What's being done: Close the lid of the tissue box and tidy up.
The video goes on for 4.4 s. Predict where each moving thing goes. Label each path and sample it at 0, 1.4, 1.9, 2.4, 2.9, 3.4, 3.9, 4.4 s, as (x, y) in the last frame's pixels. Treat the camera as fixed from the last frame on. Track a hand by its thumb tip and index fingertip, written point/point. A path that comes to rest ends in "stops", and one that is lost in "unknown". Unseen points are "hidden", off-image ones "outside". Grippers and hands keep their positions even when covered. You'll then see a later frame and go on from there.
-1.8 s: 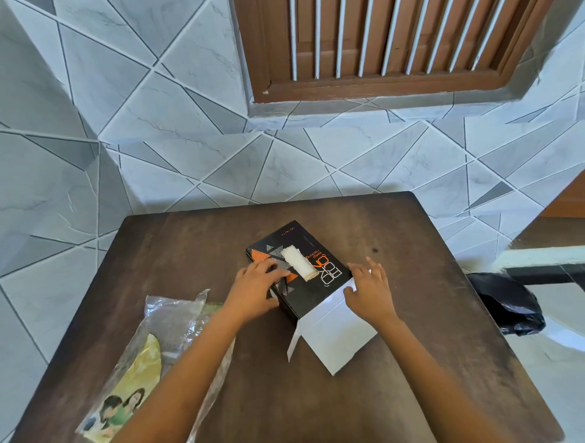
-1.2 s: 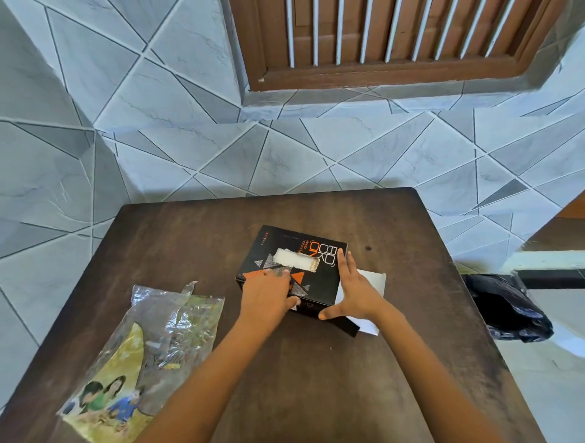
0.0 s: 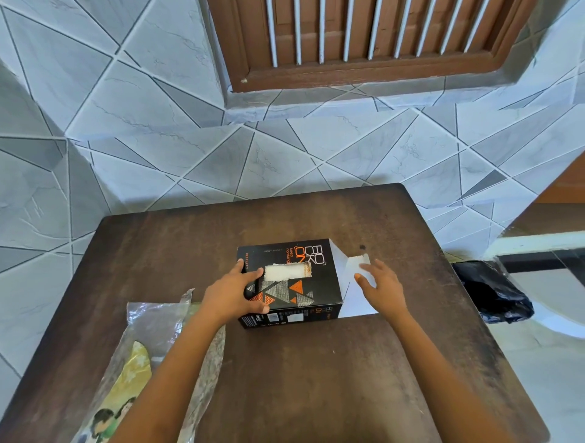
black and orange tissue box: (290, 281) (290, 281) (290, 280) (288, 281) (286, 279) (253, 243) (250, 212) (250, 215)
left hand: (269, 308)/(262, 264) (271, 307)/(262, 265) (271, 307)/(262, 266) (270, 307)/(262, 266) (268, 301)/(261, 277) (230, 254)/(234, 244) (221, 219)/(231, 209) (185, 280)/(183, 263)
right hand: (355, 274)/(361, 263) (337, 279)/(350, 241) (340, 269)/(349, 249) (339, 272)/(335, 260) (307, 298)/(329, 264) (273, 251)/(287, 230) (269, 220)/(280, 203) (221, 295)/(245, 266)

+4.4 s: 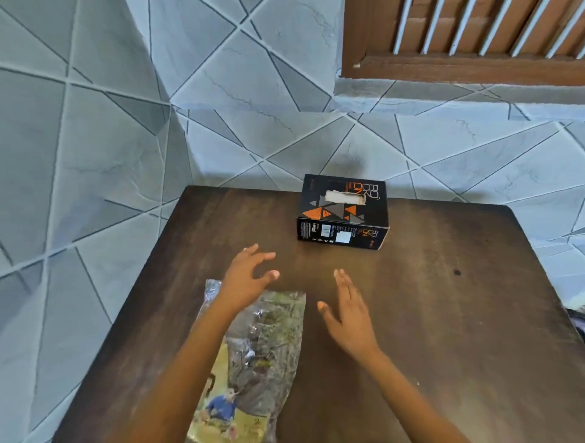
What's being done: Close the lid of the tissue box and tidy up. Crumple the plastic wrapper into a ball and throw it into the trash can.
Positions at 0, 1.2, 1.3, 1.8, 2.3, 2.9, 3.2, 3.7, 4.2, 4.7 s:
clear and yellow plastic wrapper: (251, 361) (267, 353) (270, 347) (308, 317) (310, 305) (318, 311) (317, 330) (357, 327) (581, 421) outside
left hand: (278, 272)/(275, 253) (266, 318)/(266, 303) (260, 310)/(264, 295) (284, 310)/(291, 289) (301, 306)/(310, 294) (305, 325)/(320, 295) (313, 318)/(327, 330) (346, 323)/(346, 318) (554, 401)/outside outside
right hand: (317, 298)/(334, 269) (267, 345)/(257, 336) (274, 334)/(264, 329) (324, 301)/(317, 305) (323, 310)/(327, 294) (317, 332)/(325, 285) (331, 330)/(325, 305) (366, 336)/(364, 305) (565, 421)/(561, 384) outside

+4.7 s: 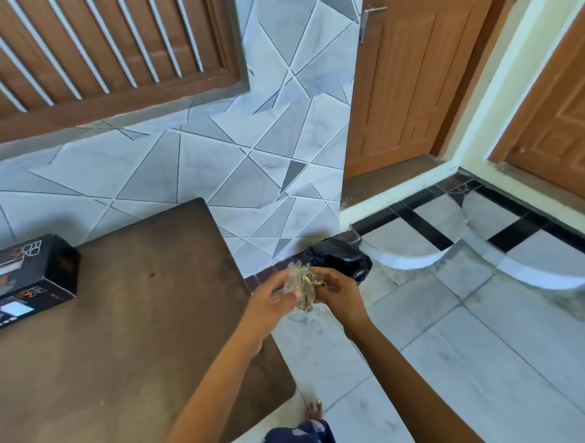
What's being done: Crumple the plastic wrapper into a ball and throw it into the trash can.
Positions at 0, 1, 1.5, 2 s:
clear and yellow plastic wrapper: (303, 286) (337, 236) (331, 270) (333, 277)
left hand: (304, 292)/(303, 272) (335, 237)/(332, 233) (328, 268)/(326, 270) (331, 277)/(328, 280)
right hand: (313, 292)/(305, 273) (346, 239)/(342, 236) (334, 270)/(335, 270) (337, 278)/(338, 279)

